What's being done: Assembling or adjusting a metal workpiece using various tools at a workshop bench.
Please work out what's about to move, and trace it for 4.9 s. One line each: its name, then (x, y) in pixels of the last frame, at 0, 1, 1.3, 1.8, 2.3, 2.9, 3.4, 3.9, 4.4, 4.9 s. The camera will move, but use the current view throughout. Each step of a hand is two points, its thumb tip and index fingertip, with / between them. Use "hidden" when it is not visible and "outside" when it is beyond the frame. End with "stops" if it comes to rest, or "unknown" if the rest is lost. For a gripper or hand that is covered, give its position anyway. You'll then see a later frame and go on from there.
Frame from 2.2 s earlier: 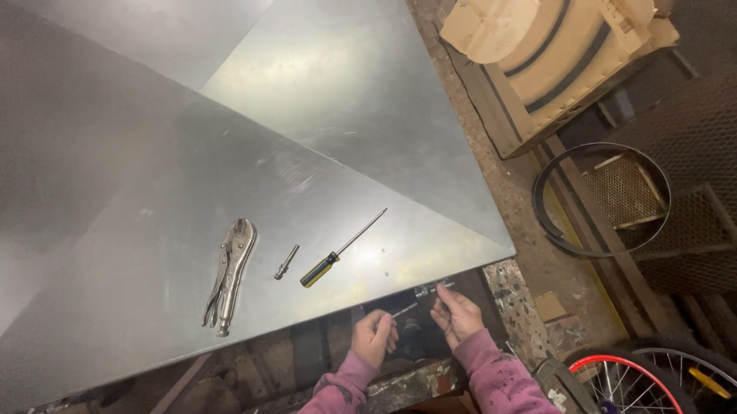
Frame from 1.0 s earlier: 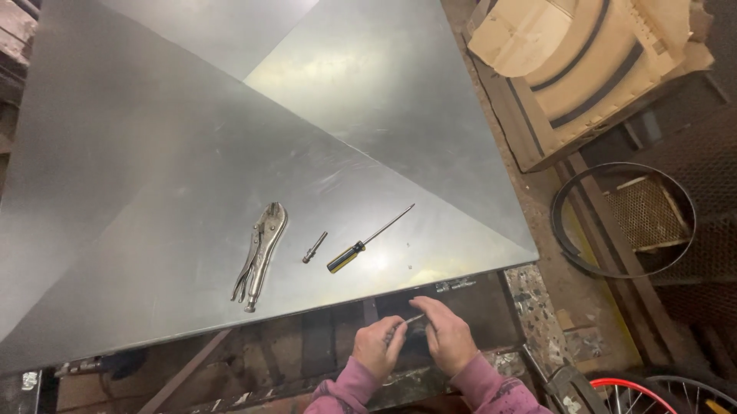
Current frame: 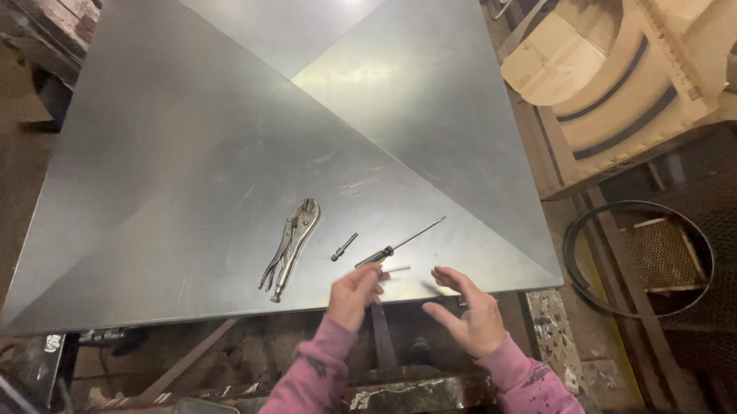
black and yellow screwdriver: (397, 246) (462, 314) (473, 309) (482, 293) (490, 304) hidden hidden hidden hidden hidden
steel hinge pin: (394, 271) (365, 226) stops
left hand: (377, 278)/(387, 273) (427, 327)/(426, 314) (430, 325)/(435, 309) (450, 289)/(437, 291) (441, 307)/(434, 307) (449, 300)/(442, 303) (453, 310)/(444, 312) (459, 305)/(449, 304) (453, 293)/(446, 294) (470, 308)/(460, 306)
right hand: (423, 318)/(432, 271) (462, 314)/(455, 307) (460, 313)/(455, 306) (457, 313)/(452, 306) (457, 312)/(452, 307) (457, 313)/(453, 309) stops

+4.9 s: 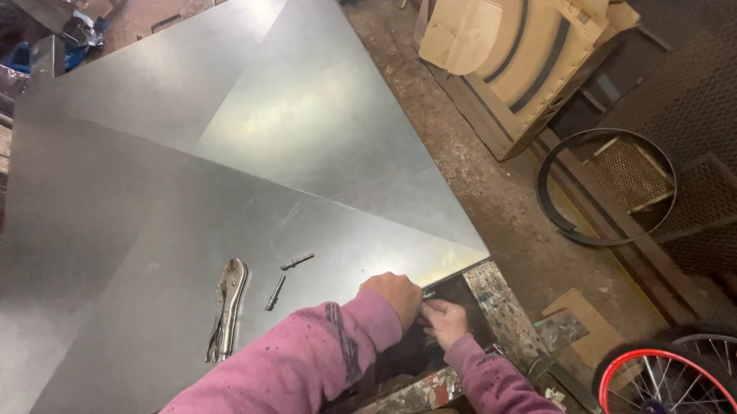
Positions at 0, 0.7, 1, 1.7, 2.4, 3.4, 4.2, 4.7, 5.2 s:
black and yellow screwdriver: hidden hidden (365, 330) (281, 248) (315, 293) (324, 316) (285, 262) (339, 270) (329, 391)
silver locking pliers: (227, 308) (227, 308) (227, 308) (227, 308) (227, 308) (227, 308) (227, 308) (227, 308) (239, 292)
steel hinge pin: (297, 261) (297, 261) (297, 261) (297, 261) (343, 301) (358, 334) (384, 307) (363, 282) hidden
left hand: (405, 303)/(398, 303) (376, 321)/(371, 324) (350, 358)/(337, 352) (281, 277)/(270, 267) (321, 320)/(320, 316) (339, 357)/(338, 350) (294, 288)/(287, 283) (331, 299)/(330, 298) (256, 311)/(232, 312)
right hand: (420, 303)/(417, 304) (420, 300)/(418, 309) (422, 297)/(422, 317) (353, 318)/(347, 308) (362, 290)/(354, 284) (364, 345)/(357, 331) (383, 311)/(376, 300) (366, 278)/(354, 288) (395, 397)/(409, 413)

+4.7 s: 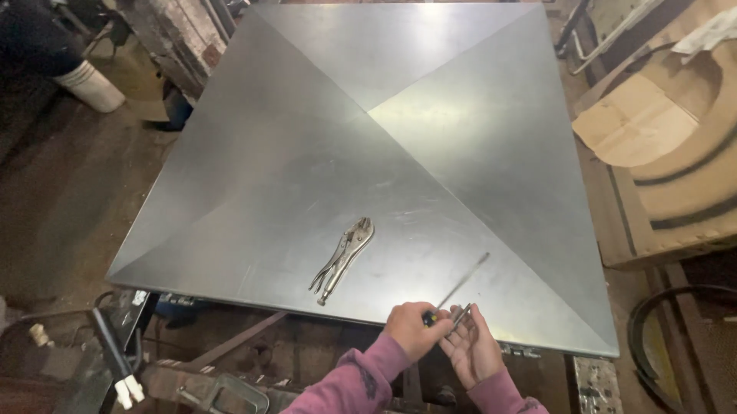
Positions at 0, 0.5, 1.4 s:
black and yellow screwdriver: (453, 292) (398, 389) outside
silver locking pliers: (343, 259) (349, 255) outside
left hand: (434, 312)/(428, 310) (351, 279)/(329, 267) outside
right hand: (469, 314)/(449, 315) outside outside

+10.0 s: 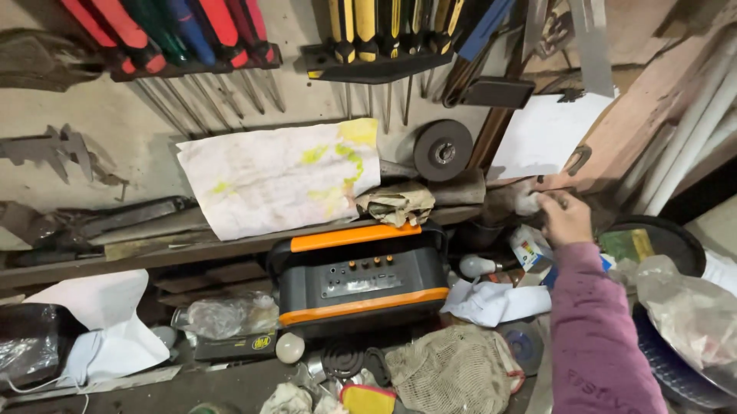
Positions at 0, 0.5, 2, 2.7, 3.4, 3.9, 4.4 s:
small translucent plastic bag: (526, 201) outside outside outside outside outside outside
right hand: (539, 193)/(540, 192) outside outside outside outside outside outside

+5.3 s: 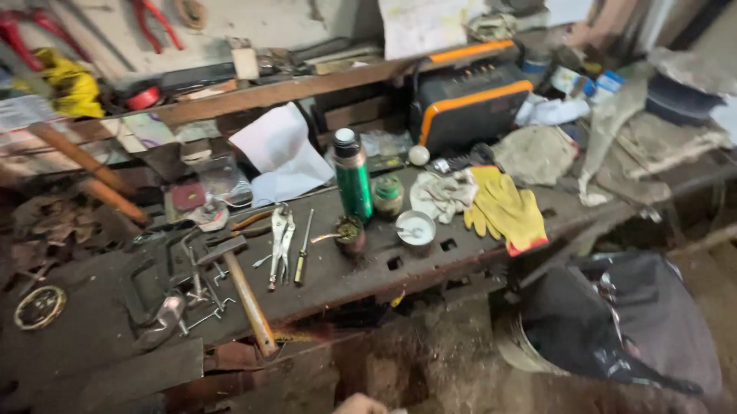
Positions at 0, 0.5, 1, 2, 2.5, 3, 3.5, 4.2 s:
small translucent plastic bag: (419, 340) (422, 333) (421, 333) (424, 408) (431, 397) outside (440, 386) (439, 389)
left hand: (386, 412)/outside (388, 363)/(392, 373) (391, 352)/(392, 346) (419, 372)/(409, 356) (432, 392)/(417, 376) (439, 406)/(446, 405) (438, 389)/(444, 398) (438, 403)/(432, 381)

